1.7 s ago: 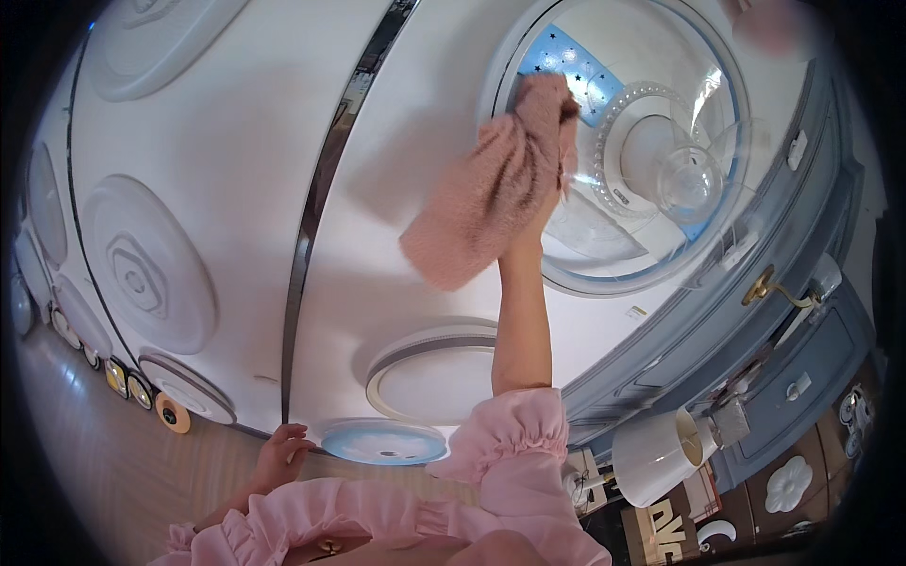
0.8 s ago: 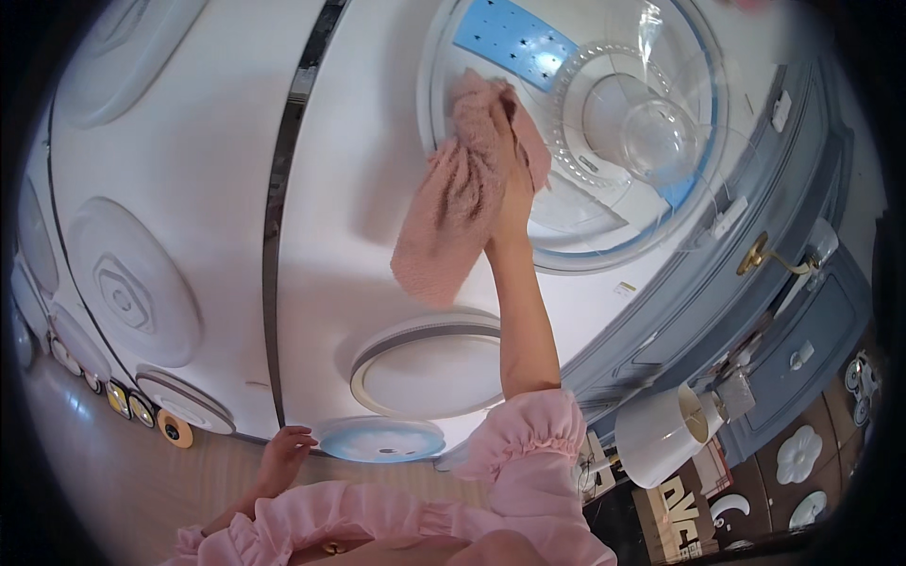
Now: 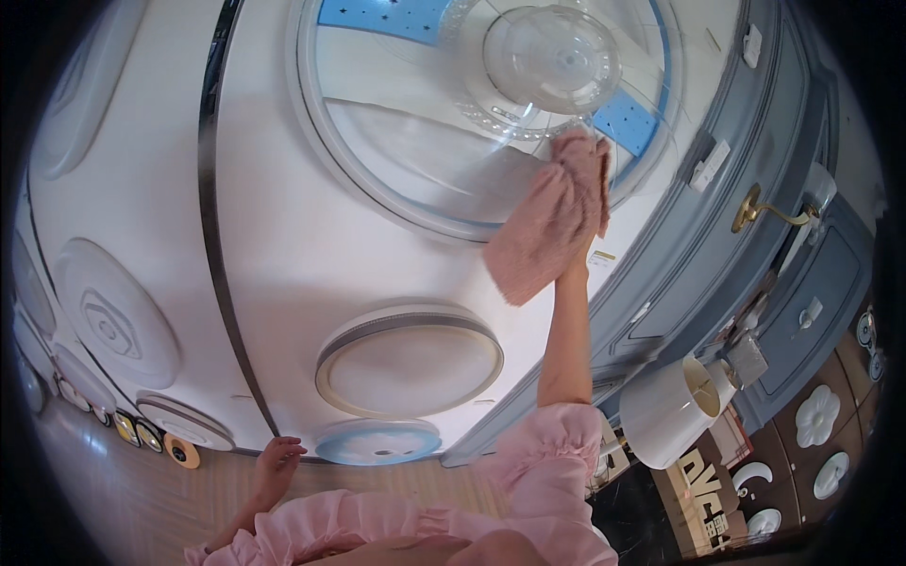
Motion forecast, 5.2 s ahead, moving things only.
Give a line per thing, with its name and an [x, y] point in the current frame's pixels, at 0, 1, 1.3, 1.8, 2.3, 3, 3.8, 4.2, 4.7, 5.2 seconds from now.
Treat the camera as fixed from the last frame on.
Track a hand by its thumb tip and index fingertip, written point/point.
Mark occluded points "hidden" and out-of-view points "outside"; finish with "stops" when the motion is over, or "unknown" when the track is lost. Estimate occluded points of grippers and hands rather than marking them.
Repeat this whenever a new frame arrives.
pink cleaning cloth: [549, 215] [599, 108] [523, 204] [407, 174] [370, 107] [653, 221] [645, 113] [567, 248] [321, 269] [271, 350]
left hand: [297, 458]/[302, 454] [304, 457]/[308, 452] [300, 452]/[306, 448] [285, 447]/[290, 443] [264, 461]/[266, 455] [321, 438]/[325, 433] [326, 443]/[330, 438] [319, 462]/[323, 456] [279, 464]/[285, 459] [254, 480]/[259, 474]
right hand: [559, 179]/[583, 147] [612, 60]/[623, 29] [533, 161]/[545, 122] [409, 135]/[428, 78] [381, 66]/[423, 22] [663, 188]/[678, 180] [662, 97]/[666, 96] [581, 194]/[589, 182] [352, 241]/[332, 231] [293, 338]/[292, 370]

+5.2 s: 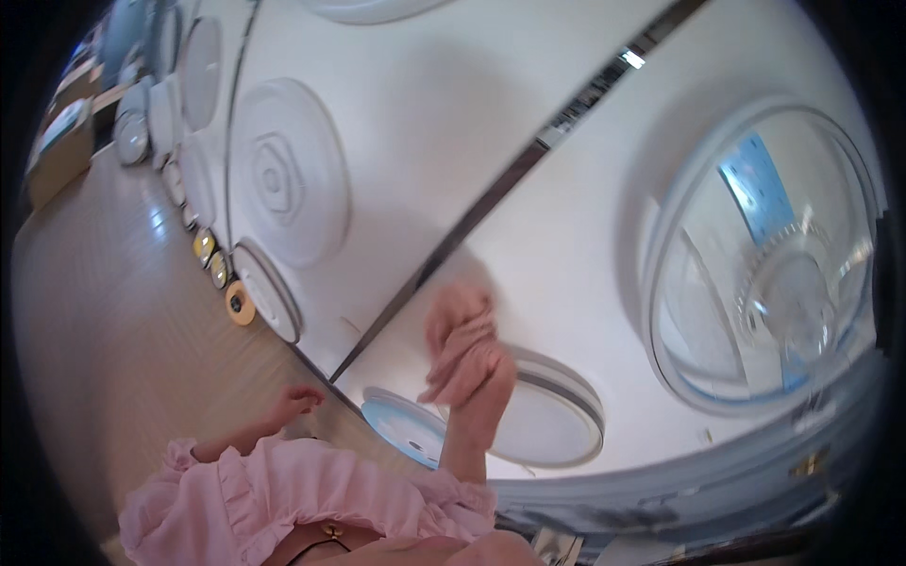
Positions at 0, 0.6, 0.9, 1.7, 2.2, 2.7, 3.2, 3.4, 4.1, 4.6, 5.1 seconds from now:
pink cleaning cloth: [460, 344] [373, 382] [315, 304] [308, 173] [285, 150] [268, 111] [306, 186] [319, 257] [252, 229] [246, 174] [304, 133]
left hand: [313, 401]/[321, 399] [295, 414]/[301, 413] [220, 369]/[228, 370] [174, 200]/[179, 196] [245, 132]/[255, 107] [246, 137]/[261, 116] [242, 125]/[251, 106] [242, 126]/[251, 106] [245, 130]/[257, 110] [230, 119]/[243, 102] [203, 142]/[211, 134]
right hand: [486, 349]/[469, 374] [375, 357]/[365, 364] [326, 262]/[327, 258] [339, 146]/[358, 142] [313, 129]/[337, 121] [256, 111]/[263, 101] [342, 177]/[356, 169] [354, 245]/[377, 252] [264, 210]/[269, 214] [256, 160]/[262, 164] [314, 112]/[339, 120]

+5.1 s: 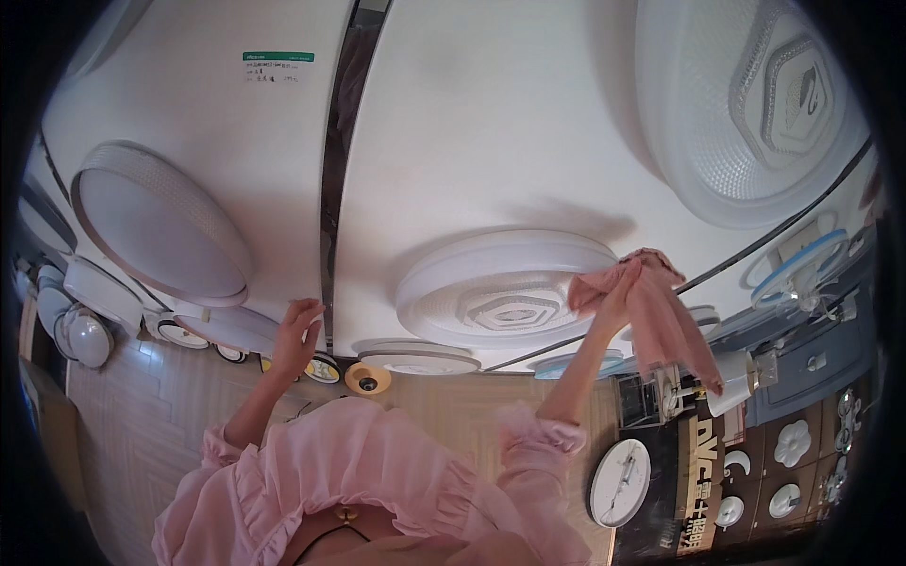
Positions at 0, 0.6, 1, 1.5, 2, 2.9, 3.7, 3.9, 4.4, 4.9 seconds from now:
pink cleaning cloth: [648, 304] [420, 277] [364, 374] [378, 359] [412, 374] [814, 121] [818, 161] [758, 207] hidden [619, 47]
left hand: [315, 325]/[321, 309] [318, 330]/[327, 323] [303, 349]/[309, 340] [366, 371]/[367, 345] [408, 390]/[417, 361] [554, 113]/[594, 86] [618, 83]/[676, 52] [629, 85]/[678, 58] [463, 250]/[527, 225] [373, 307]/[401, 284]
right hand: [631, 273]/[641, 265] [431, 270]/[432, 263] [378, 364]/[379, 359] [385, 373]/[404, 349] [401, 388]/[394, 377] [790, 107]/[831, 98] [823, 154]/[832, 147] [759, 210]/[782, 198] unknown

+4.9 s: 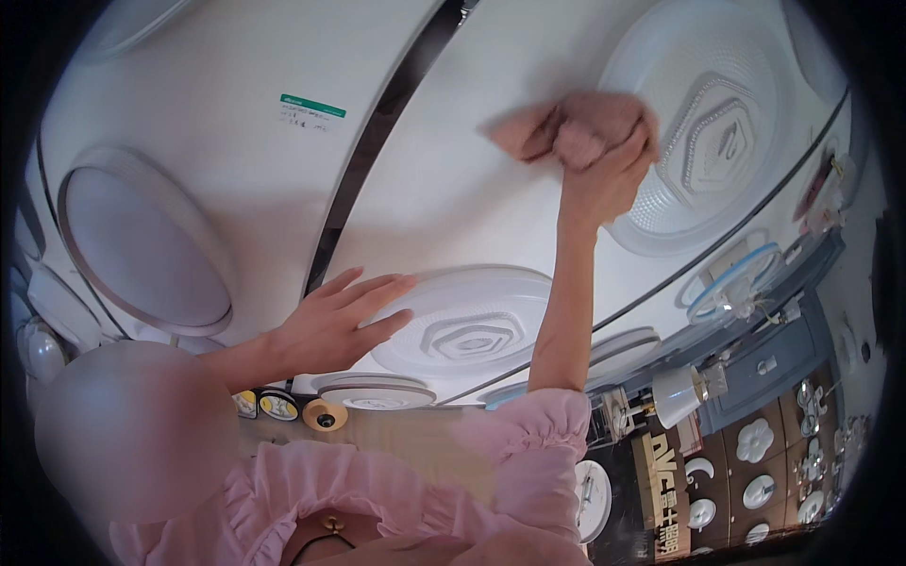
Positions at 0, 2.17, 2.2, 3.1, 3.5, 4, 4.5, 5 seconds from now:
pink cleaning cloth: [580, 127] [402, 449] [404, 447] [407, 392] [439, 402] [371, 413] [364, 409] [392, 393]
left hand: [378, 333]/[404, 314] [302, 497]/[295, 489] [302, 488]/[295, 481] [342, 381]/[340, 375] stops
right hand: [582, 135]/[641, 123] [402, 452]/[416, 446] [403, 448]/[421, 442] [405, 386]/[408, 376] [449, 399]/[444, 394] [383, 404]/[379, 398] [359, 402]/[357, 391] [367, 392]/[372, 386]

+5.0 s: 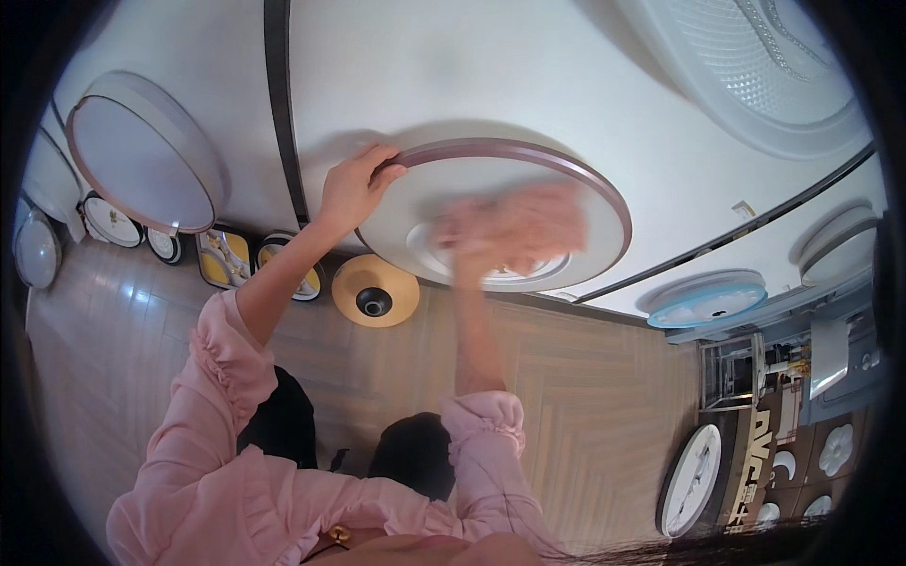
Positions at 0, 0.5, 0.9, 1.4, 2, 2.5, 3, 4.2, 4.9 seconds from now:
pink cleaning cloth: [517, 226] [501, 247] [433, 259] [612, 235] [413, 181] [353, 234] [302, 248] [426, 383] [375, 370]
orange and black round lamp: [375, 293] [375, 293] [375, 293] [375, 293] [375, 293] [375, 293] [375, 293] [373, 294] [373, 365]
left hand: [402, 170]/[395, 156] [395, 166]/[389, 149] [400, 167]/[392, 150] [382, 341]/[388, 330] [406, 390]/[414, 391] [396, 376]/[404, 373] [413, 396]/[422, 390] [343, 295]/[344, 292] [346, 376]/[347, 377]
right hand: [460, 221]/[473, 210] [505, 239]/[512, 224] [418, 250]/[416, 248] [597, 240]/[608, 228] [424, 181]/[429, 182] [356, 242]/[359, 236] [328, 251]/[331, 236] [430, 387]/[439, 377] [370, 387]/[380, 370]

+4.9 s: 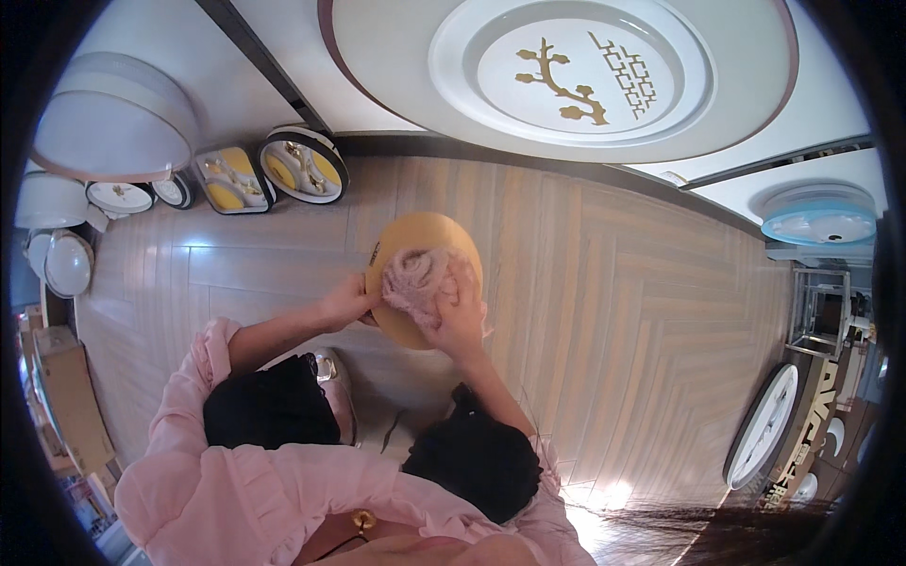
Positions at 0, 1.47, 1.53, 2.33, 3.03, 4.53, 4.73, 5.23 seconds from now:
pink cleaning cloth: [425, 283] [425, 293] [419, 299] [420, 259] [414, 240] [509, 310] [503, 302] [471, 296]
orange and black round lamp: [423, 276] [444, 254] [440, 253] [416, 267] [406, 290] [411, 192] [422, 182] [428, 174]
left hand: [387, 295]/[391, 294] [394, 293]/[394, 281] [392, 290]/[394, 278] [392, 276]/[403, 265] [379, 299]/[387, 293] [377, 171]/[372, 160] [385, 164]/[379, 154] [393, 151]/[388, 139]
right hand: [418, 308]/[432, 283] [413, 297]/[421, 281] [422, 292]/[427, 275] [422, 297]/[426, 270] [442, 246]/[432, 233] [525, 319]/[523, 299] [521, 316]/[518, 300] [492, 300]/[486, 283]

